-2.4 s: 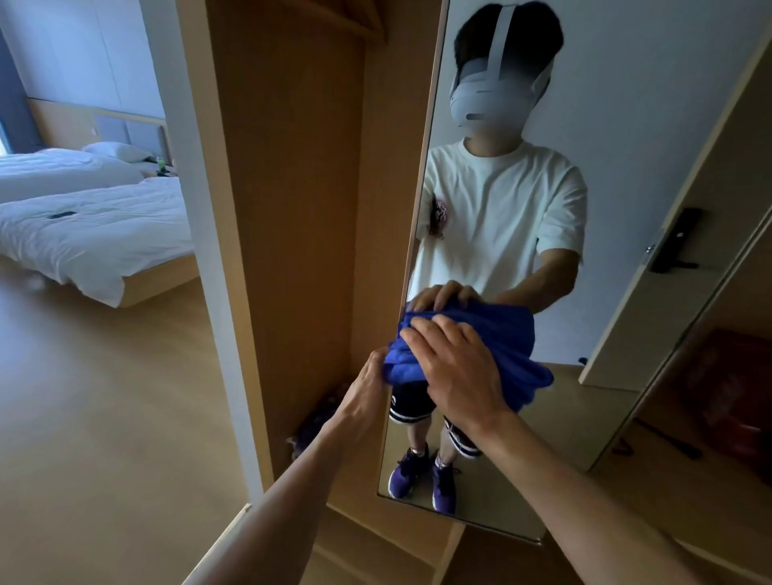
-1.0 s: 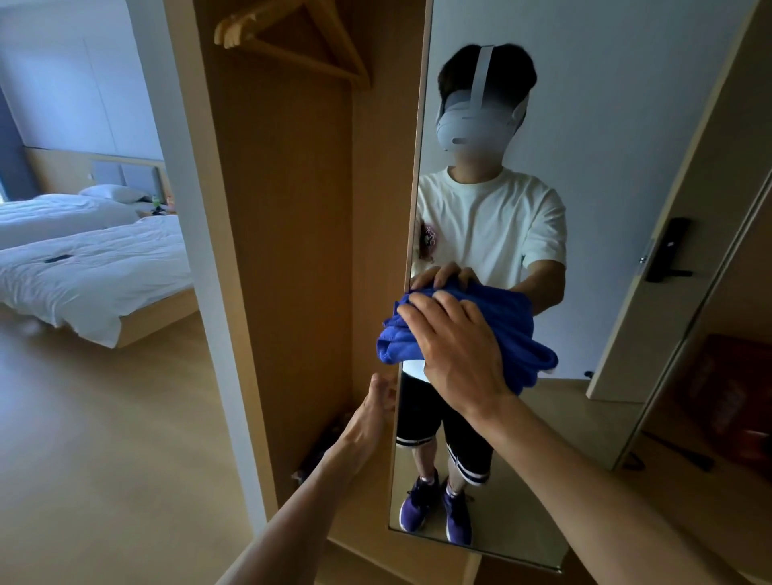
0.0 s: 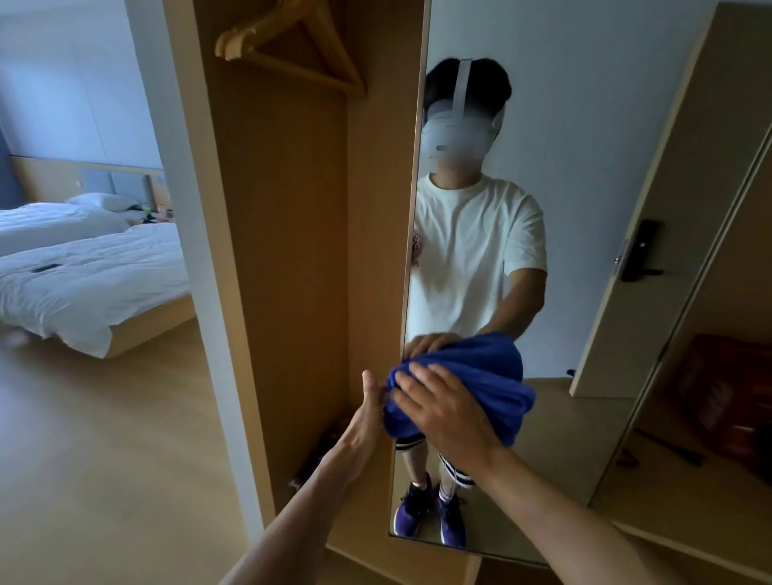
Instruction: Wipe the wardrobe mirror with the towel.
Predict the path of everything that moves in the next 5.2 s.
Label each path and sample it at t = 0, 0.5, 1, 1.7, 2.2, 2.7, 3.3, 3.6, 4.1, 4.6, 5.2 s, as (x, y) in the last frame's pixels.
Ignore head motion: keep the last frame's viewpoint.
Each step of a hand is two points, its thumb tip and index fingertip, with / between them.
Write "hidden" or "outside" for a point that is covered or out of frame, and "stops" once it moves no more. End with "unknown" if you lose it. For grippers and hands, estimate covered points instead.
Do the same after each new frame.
blue towel: (462, 396) (477, 358) (466, 448) (460, 451) (457, 475) (466, 430) (463, 439) (458, 448) (463, 430) (454, 482) (448, 501)
left hand: (370, 371)/(412, 385) (374, 377)/(412, 383) (375, 378)/(411, 389) (370, 392)/(406, 397) (370, 402)/(404, 407) (376, 415)/(405, 414) (375, 428)/(405, 437) (375, 427)/(404, 433) (372, 438)/(397, 443) (379, 459)/(399, 438) (381, 478)/(393, 445)
right hand: (418, 416)/(400, 390) (444, 352)/(420, 330) (433, 472)/(415, 435) (419, 460)/(408, 427) (426, 510)/(408, 467) (433, 430)/(416, 398) (424, 440)/(411, 412) (428, 449)/(404, 429) (426, 423)/(415, 401) (429, 479)/(407, 463) (421, 504)/(403, 488)

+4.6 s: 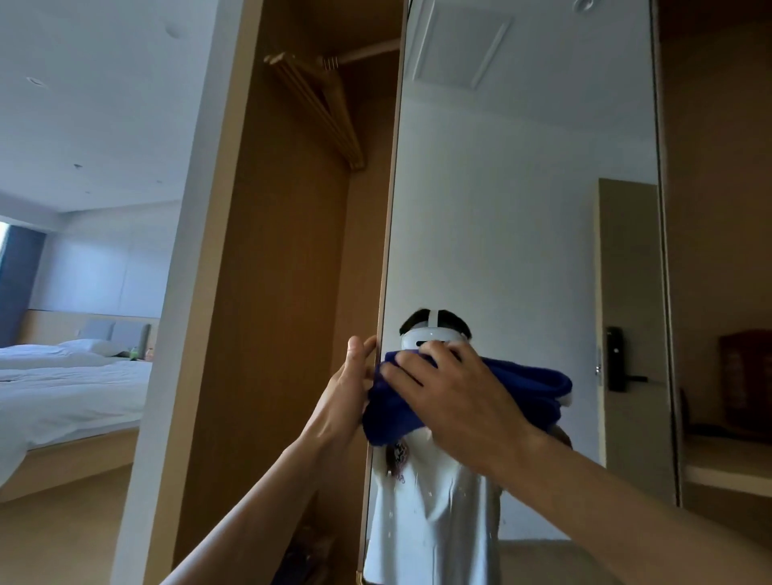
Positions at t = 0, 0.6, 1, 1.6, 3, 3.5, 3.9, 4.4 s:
blue towel: (466, 397) (460, 434) (498, 331) (512, 387) (555, 445) (584, 479) (585, 307) (558, 346)
left hand: (358, 335)/(386, 337) (359, 361)/(378, 353) (364, 363)/(379, 352) (389, 370)/(373, 354) (420, 402)/(374, 362) (435, 413)/(376, 369) (444, 384)/(387, 341) (438, 397)/(379, 347)
right hand: (429, 407)/(397, 364) (419, 451)/(391, 415) (458, 338)/(443, 290) (470, 402)/(447, 348) (524, 449)/(480, 409) (542, 517)/(504, 451) (536, 311)/(516, 268) (517, 347)/(489, 312)

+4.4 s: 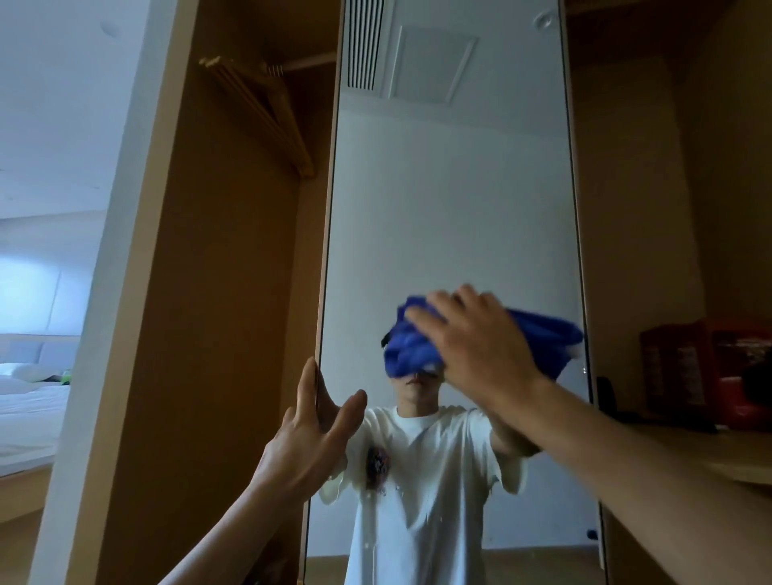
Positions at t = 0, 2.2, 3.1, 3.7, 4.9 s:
blue towel: (481, 341) (549, 406) (584, 322) (578, 350) (563, 451)
left hand: (366, 396)/(313, 351) (363, 391)/(325, 360) (374, 396)/(322, 364) (377, 402)/(320, 370) (373, 400)/(321, 372)
right hand: (446, 344)/(419, 312) (509, 417)/(475, 370) (544, 330)/(516, 289) (534, 360)/(506, 324) (529, 465)/(488, 431)

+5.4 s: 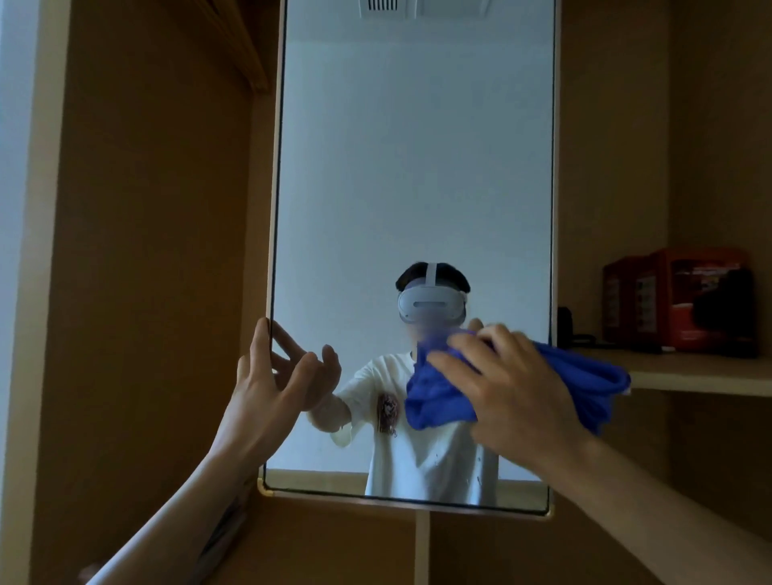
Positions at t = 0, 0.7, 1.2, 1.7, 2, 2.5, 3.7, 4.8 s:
blue towel: (514, 386) (542, 456) (529, 471) (563, 444) (558, 543) (520, 549) (481, 524) (423, 517)
left hand: (314, 354)/(265, 312) (330, 407)/(272, 364) (313, 451)/(258, 401) (318, 465)/(257, 409) (320, 463)/(261, 408) (311, 475)/(253, 415) (312, 479)/(259, 415) (303, 486)/(251, 420)
right hand: (475, 401)/(442, 354) (508, 466)/(474, 416) (498, 480)/(460, 431) (537, 449)/(503, 395) (531, 552)/(494, 492) (486, 554)/(449, 505) (444, 536)/(404, 501) (389, 546)/(348, 503)

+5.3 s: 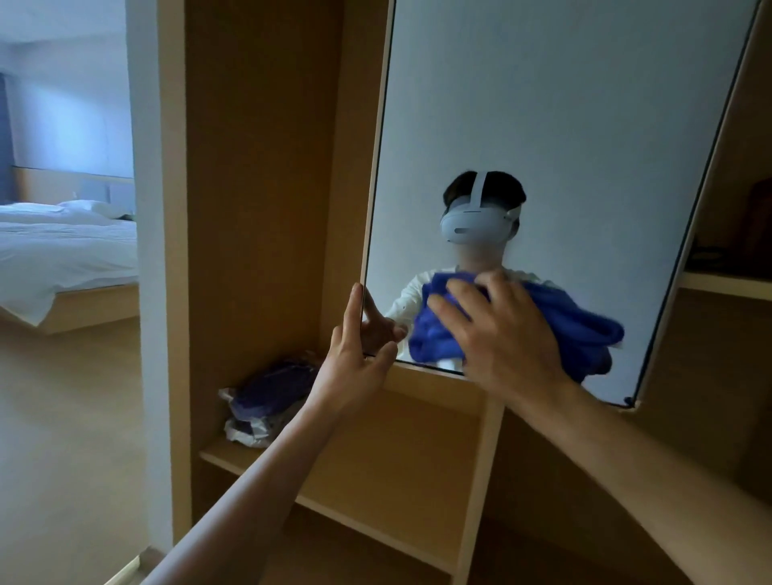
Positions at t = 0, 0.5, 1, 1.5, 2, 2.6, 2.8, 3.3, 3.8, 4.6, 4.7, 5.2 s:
blue towel: (513, 326) (501, 306) (481, 330) (450, 368) (437, 356) (426, 322) (423, 387) (499, 373) (521, 402) (579, 300) (602, 274) (660, 180)
left hand: (392, 342)/(355, 281) (384, 341)/(358, 279) (362, 337)/(357, 282) (355, 329)/(358, 284) (339, 307)/(362, 287) (312, 300)/(357, 303) (330, 290)/(362, 300) (376, 352)/(362, 312) (393, 349)/(352, 297) (428, 270)/(369, 230) (451, 249)/(393, 212) (480, 162)/(436, 144)
right hand: (470, 330)/(445, 295) (462, 309)/(439, 265) (438, 329)/(415, 293) (409, 375)/(384, 355) (402, 370)/(375, 341) (387, 335)/(363, 300) (392, 432)/(361, 383) (464, 391)/(436, 348) (480, 421)/(449, 377) (544, 321)/(499, 268) (565, 301)/(517, 242) (612, 216)/(560, 157)

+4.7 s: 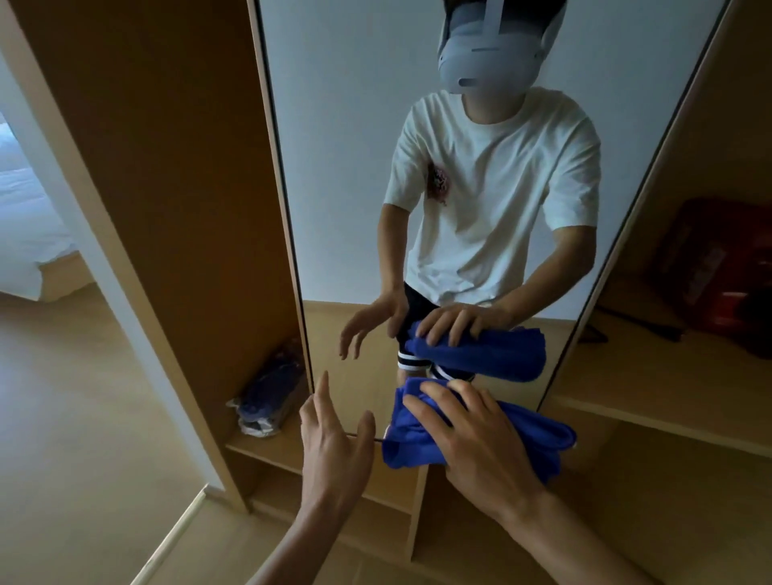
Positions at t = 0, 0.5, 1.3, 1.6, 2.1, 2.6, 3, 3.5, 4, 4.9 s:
blue towel: (474, 432) (501, 412) (518, 396) (550, 327) (543, 330) (515, 340) (507, 313) (508, 251) (484, 402) (517, 286)
left hand: (367, 409)/(323, 366) (375, 383)/(345, 337) (338, 347)/(292, 306) (340, 313)/(293, 270) (352, 316)/(296, 273) (354, 317)/(298, 273) (354, 319)/(299, 274) (351, 326)/(299, 277) (341, 345)/(294, 296) (324, 201)/(299, 166)
right hand: (448, 449)/(418, 399) (463, 441)/(437, 373) (482, 412)/(470, 357) (522, 324)/(489, 282) (502, 332)/(474, 296) (464, 356)/(450, 320) (464, 317)/(446, 277) (476, 239)/(450, 199) (456, 419)/(418, 384) (460, 309)/(435, 236)

